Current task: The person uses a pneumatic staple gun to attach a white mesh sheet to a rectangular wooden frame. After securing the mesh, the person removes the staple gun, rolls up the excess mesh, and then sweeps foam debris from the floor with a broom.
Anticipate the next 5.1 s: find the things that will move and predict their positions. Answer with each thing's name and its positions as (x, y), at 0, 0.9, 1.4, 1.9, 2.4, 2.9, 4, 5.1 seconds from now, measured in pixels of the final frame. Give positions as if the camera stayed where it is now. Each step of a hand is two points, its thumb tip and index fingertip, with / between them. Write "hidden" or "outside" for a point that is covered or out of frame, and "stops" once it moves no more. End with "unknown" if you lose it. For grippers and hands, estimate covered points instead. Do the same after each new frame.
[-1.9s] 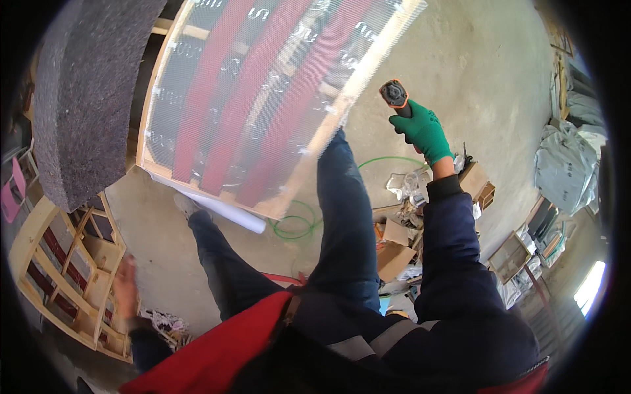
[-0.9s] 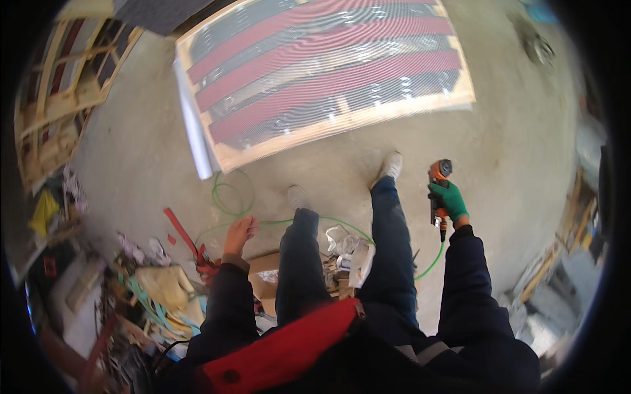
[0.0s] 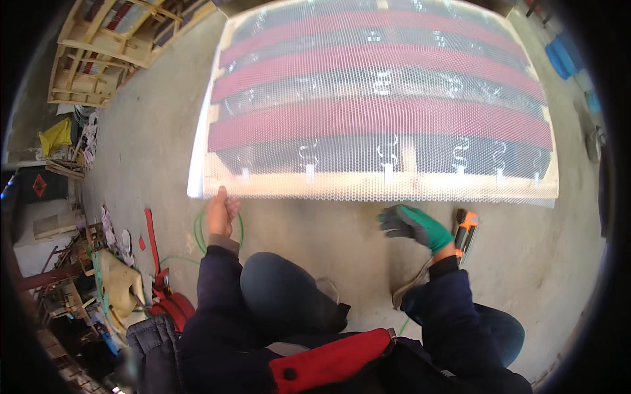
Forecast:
orange and black pneumatic staple gun: (464, 230) (464, 230) (464, 230) (464, 230) (464, 230) (463, 230) hidden (397, 236)
white mesh sheet with rolled end: (375, 98) (351, 89) (376, 82) (385, 92) (387, 88) (378, 97) (378, 103) (382, 109)
left hand: (220, 187)/(227, 196) (211, 193)/(224, 194) (217, 182)/(230, 189) (227, 191)/(231, 195) (369, 211)/(362, 217) (375, 194)/(372, 185) (379, 191)/(378, 194) (377, 191)/(369, 195)
right hand: (405, 207)/(392, 212) (416, 171)/(393, 178) (399, 195)/(382, 206) (394, 196)/(377, 203) (392, 201)/(375, 208) (450, 227)/(463, 227) unknown

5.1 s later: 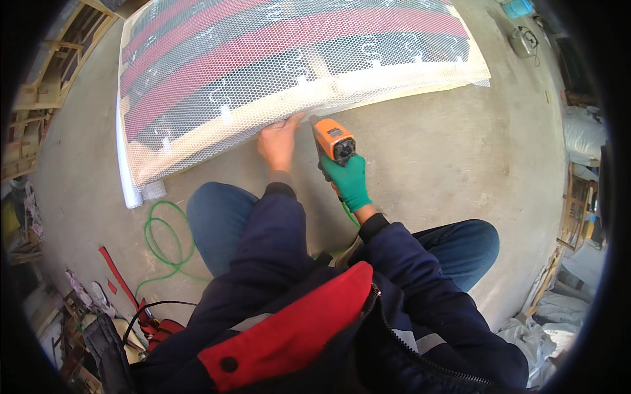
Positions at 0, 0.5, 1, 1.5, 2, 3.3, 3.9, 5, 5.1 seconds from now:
orange and black pneumatic staple gun: (334, 141) (325, 145) (333, 141) (338, 140) (434, 110) (415, 136) (400, 125) (470, 130) (464, 126)
white mesh sheet with rolled end: (286, 54) (287, 52) (290, 49) (293, 50) (308, 47) (311, 36) (306, 47) (353, 33) (353, 33)
left hand: (300, 116)/(294, 125) (296, 116)/(292, 121) (297, 117)/(293, 123) (296, 116)/(291, 125) (358, 99)/(357, 103) (371, 109)/(374, 113) (362, 97)/(360, 99) (407, 95)/(402, 97) (406, 92)/(404, 97)
right hand: (324, 158)/(326, 160) (308, 158)/(315, 141) (317, 155)/(321, 144) (322, 152)/(326, 138) (421, 127)/(422, 122) (390, 152)/(391, 143) (374, 138)/(373, 135) (438, 140)/(434, 139) (430, 135)/(425, 131)

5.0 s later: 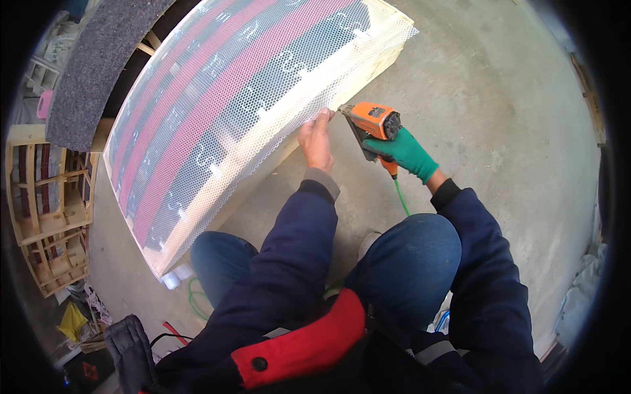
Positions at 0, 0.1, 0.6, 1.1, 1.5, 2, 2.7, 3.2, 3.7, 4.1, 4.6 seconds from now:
orange and black pneumatic staple gun: (373, 122) (364, 122) (345, 125) (440, 139) (467, 149) (421, 82) (403, 73) (426, 80) (422, 76) (419, 73) (427, 64)
white mesh sheet with rolled end: (222, 103) (221, 104) (231, 98) (248, 66) (263, 58) (266, 57) (276, 50) outside outside (323, 0) (330, 0)
left hand: (323, 111)/(325, 113) (320, 109)/(326, 112) (313, 107)/(318, 115) (372, 78)/(368, 90) (384, 53)/(388, 55) (378, 56)/(385, 62) (385, 68)/(384, 74) (387, 30)/(404, 23) (399, 37)/(406, 34) (408, 41)/(416, 36) (421, 32)/(420, 25)
right hand: (368, 144)/(370, 142) (358, 143)/(359, 137) (335, 138)/(339, 132) (431, 148)/(432, 149) (463, 164)/(463, 165) (412, 94)/(413, 96) (398, 87)/(397, 85) (417, 93)/(417, 94) (412, 89)/(412, 88) (410, 84)/(409, 82) (417, 74)/(415, 74)

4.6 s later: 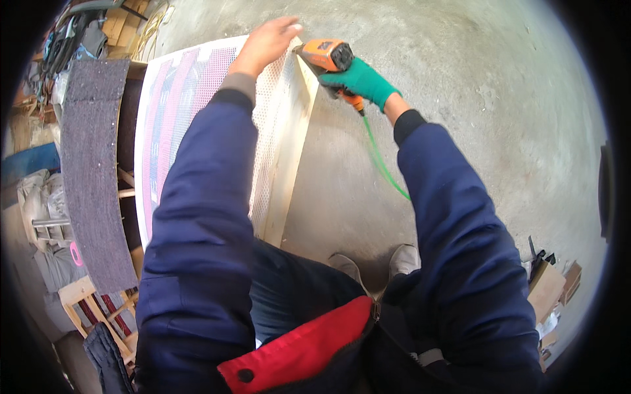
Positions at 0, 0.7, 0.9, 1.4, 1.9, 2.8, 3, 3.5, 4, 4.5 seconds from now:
orange and black pneumatic staple gun: (326, 58) (328, 114) (326, 113) (324, 131) (326, 167) (315, 214) (304, 228) (292, 245) (274, 268) (294, 287)
white mesh sheet with rolled end: (182, 103) (199, 190) (199, 190) (199, 190) (202, 231) (206, 257) (208, 257) (211, 269) (211, 282) (210, 277)
left hand: (295, 31)/(292, 22) (275, 143)/(270, 110) (278, 180)/(273, 150) (250, 220)/(230, 212) (254, 244)/(248, 256) (255, 273)/(246, 280) (256, 272)/(246, 279) (256, 283)/(244, 285) (250, 317)/(242, 319) (270, 301)/(273, 296)
right hand: (322, 80)/(325, 77) (324, 138)/(328, 127) (321, 135)/(323, 122) (321, 156)/(322, 144) (322, 189)/(318, 178) (317, 234)/(314, 226) (309, 249)/(303, 243) (293, 262)/(293, 251) (294, 284)/(296, 270) (295, 298)/(298, 292)

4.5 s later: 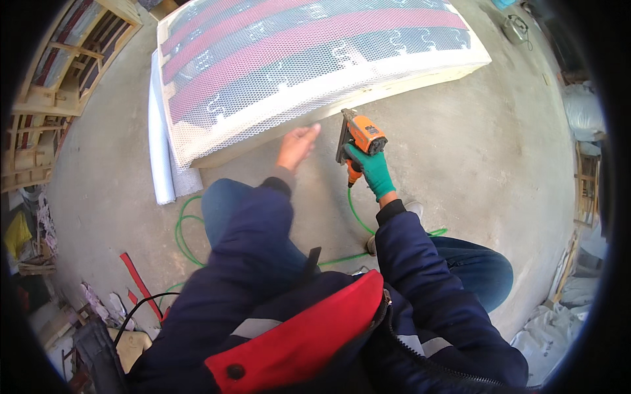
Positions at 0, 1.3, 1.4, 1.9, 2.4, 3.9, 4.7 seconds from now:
orange and black pneumatic staple gun: (363, 137) (353, 130) (359, 122) (339, 143) (316, 143) (292, 160) (277, 156)
left hand: (317, 129)/(314, 131) (310, 110)/(311, 119) (309, 110)/(311, 119) (282, 129)/(283, 131) (282, 122)/(284, 129) (252, 138)/(254, 144) (227, 146)/(231, 150)
right hand: (349, 148)/(350, 147) (337, 140)/(342, 139) (344, 136)/(348, 134) (324, 156)/(328, 151) (300, 157)/(305, 156) (280, 176)/(286, 171) (264, 169)/(271, 165)

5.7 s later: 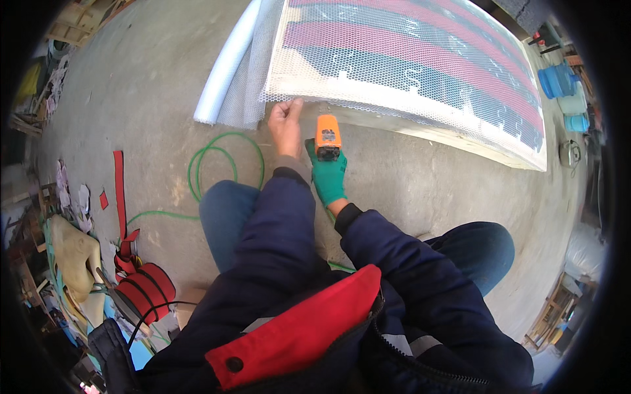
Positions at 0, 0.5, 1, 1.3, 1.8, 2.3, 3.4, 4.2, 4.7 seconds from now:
orange and black pneumatic staple gun: (327, 137) (312, 136) (330, 134) (348, 141) (405, 112) (505, 244) (178, 173) (195, 130) (197, 106)
white mesh sheet with rolled end: (409, 59) (408, 58) (409, 58) (405, 62) (412, 66) (413, 32) (413, 32) (327, 54) (333, 19)
left hand: (297, 101)/(296, 105) (298, 101)/(295, 105) (247, 81)/(250, 86) (235, 85)/(230, 81) (208, 120)/(205, 117) (229, 224)/(234, 224) (190, 8)/(196, 9) (272, 67)/(283, 67) (232, 55)/(238, 54)
right hand: (309, 148)/(317, 142) (297, 146)/(305, 138) (315, 149)/(319, 148) (336, 156)/(339, 156) (412, 132)/(412, 117) (496, 243)/(492, 242) (174, 161)/(173, 165) (183, 117)/(195, 132) (188, 100)/(196, 106)

